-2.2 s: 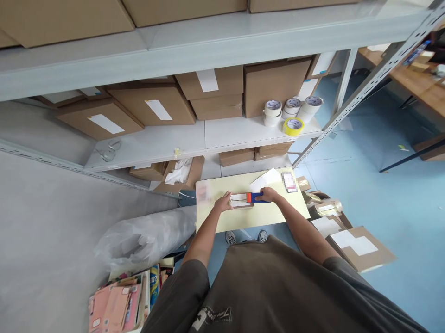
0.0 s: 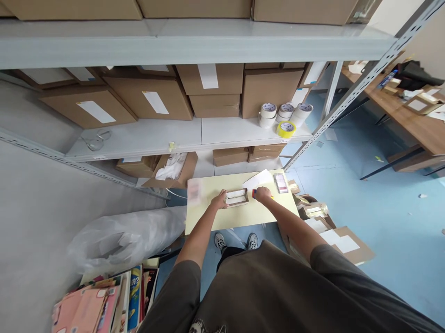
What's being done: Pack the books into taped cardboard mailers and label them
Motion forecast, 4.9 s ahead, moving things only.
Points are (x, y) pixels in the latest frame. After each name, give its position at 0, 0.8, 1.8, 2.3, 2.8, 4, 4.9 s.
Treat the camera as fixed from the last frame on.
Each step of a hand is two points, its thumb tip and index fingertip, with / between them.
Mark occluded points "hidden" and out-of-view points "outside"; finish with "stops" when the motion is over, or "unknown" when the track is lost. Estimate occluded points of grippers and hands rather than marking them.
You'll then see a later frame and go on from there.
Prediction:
orange and blue tape dispenser: (261, 198) (270, 202) stops
left hand: (229, 207)/(228, 191) (229, 208)/(226, 190) (224, 194)/(216, 186) (227, 204)/(221, 195) (233, 208)/(226, 199) (229, 205)/(229, 202) (232, 207)/(226, 193)

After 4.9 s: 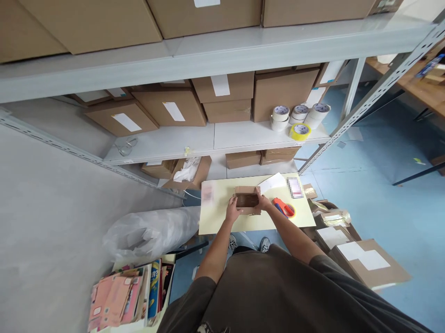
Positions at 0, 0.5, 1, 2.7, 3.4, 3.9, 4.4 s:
small item in pinkish translucent wrap: (207, 193) (207, 193) (207, 193) (225, 188) (243, 195) (243, 198) (247, 201)
right hand: (252, 198)/(254, 193) (252, 209)/(252, 197) (247, 204)/(253, 190) (231, 188)/(231, 185) (252, 192)/(246, 188) (244, 201)/(248, 199) (252, 200)/(252, 194)

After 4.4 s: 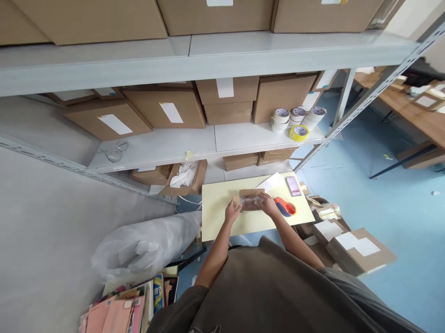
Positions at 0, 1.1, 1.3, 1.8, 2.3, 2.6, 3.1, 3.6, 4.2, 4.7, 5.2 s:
small cardboard mailer box: (251, 201) (247, 202) (248, 204) (246, 204) (244, 204) (247, 204) (245, 206) (243, 209) (243, 209) (243, 209) hidden
orange and blue tape dispenser: (284, 207) (284, 207) (284, 207) (283, 203) (278, 205) (277, 200) (250, 205) (253, 204) (260, 202) (255, 204) (255, 204)
right hand: (258, 201)/(257, 194) (255, 207)/(256, 204) (256, 207)/(258, 201) (279, 203)/(279, 194) (280, 210)/(280, 206) (282, 205)/(281, 201) (251, 209)/(250, 202) (253, 209)/(251, 203) (258, 206)/(266, 205) (253, 208)/(259, 206) (255, 205)/(259, 202)

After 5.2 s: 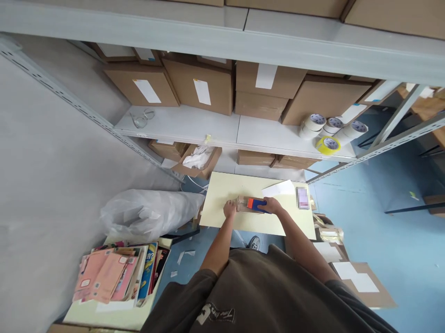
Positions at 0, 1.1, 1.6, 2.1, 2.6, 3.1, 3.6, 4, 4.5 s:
small cardboard mailer box: hidden hidden (230, 201) (242, 202) (253, 203) (234, 199) (240, 203) (259, 206) (246, 200)
orange and blue tape dispenser: (258, 204) (284, 209) (242, 201) (255, 205) (290, 214) (248, 203) (253, 206) (296, 217) (267, 205)
right hand: (259, 206)/(263, 204) (285, 209)/(292, 212) (244, 202)/(250, 203) (255, 205)/(261, 208) (291, 215)/(297, 219) (247, 203)/(253, 205) (253, 207)/(257, 205) (294, 218)/(299, 219) (268, 207)/(273, 209)

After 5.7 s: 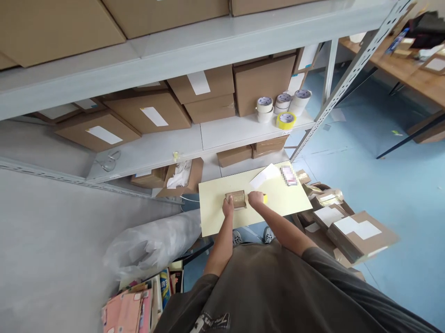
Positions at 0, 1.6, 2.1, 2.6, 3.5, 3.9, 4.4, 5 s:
small cardboard mailer box: (236, 200) (233, 189) (232, 187) (236, 191) stops
orange and blue tape dispenser: (259, 199) (271, 197) stops
white adhesive label: (263, 177) (263, 177) (263, 177) (264, 174) (263, 172) (265, 173) (277, 170) (236, 176)
stack of white label sheets: (273, 172) (273, 172) (273, 172) (273, 172) (272, 170) (275, 173) (283, 170) (271, 173)
right hand: (250, 198)/(252, 196) (240, 206)/(240, 192) (256, 191)/(256, 178) (266, 182)/(263, 174) (269, 170)/(272, 174) (282, 170)/(284, 172) (288, 167)/(286, 169) (256, 177)/(253, 178)

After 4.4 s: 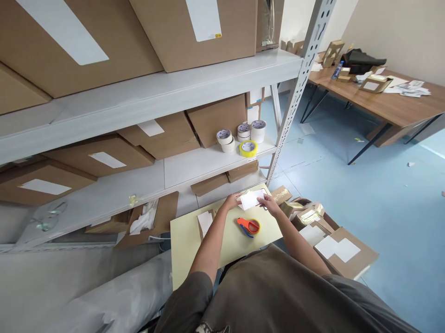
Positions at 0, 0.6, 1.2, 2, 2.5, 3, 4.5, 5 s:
white adhesive label: (249, 200) (203, 215) (204, 216) (204, 215) (210, 217) (220, 219) (123, 264) (123, 257)
stack of white label sheets: (259, 196) (248, 200) stops
left hand: (245, 201)/(244, 196) (209, 218)/(209, 217) (210, 219)/(210, 217) (211, 220)/(209, 217) (215, 220)/(206, 217) (213, 220)/(217, 220) (94, 288)/(106, 282) (124, 267)/(127, 267)
right hand: (257, 198)/(257, 199) (223, 216)/(222, 215) (220, 221)/(221, 223) (220, 223)/(222, 225) (221, 222)/(222, 224) (221, 222)/(222, 224) (135, 239)/(144, 234) (132, 255)/(140, 258)

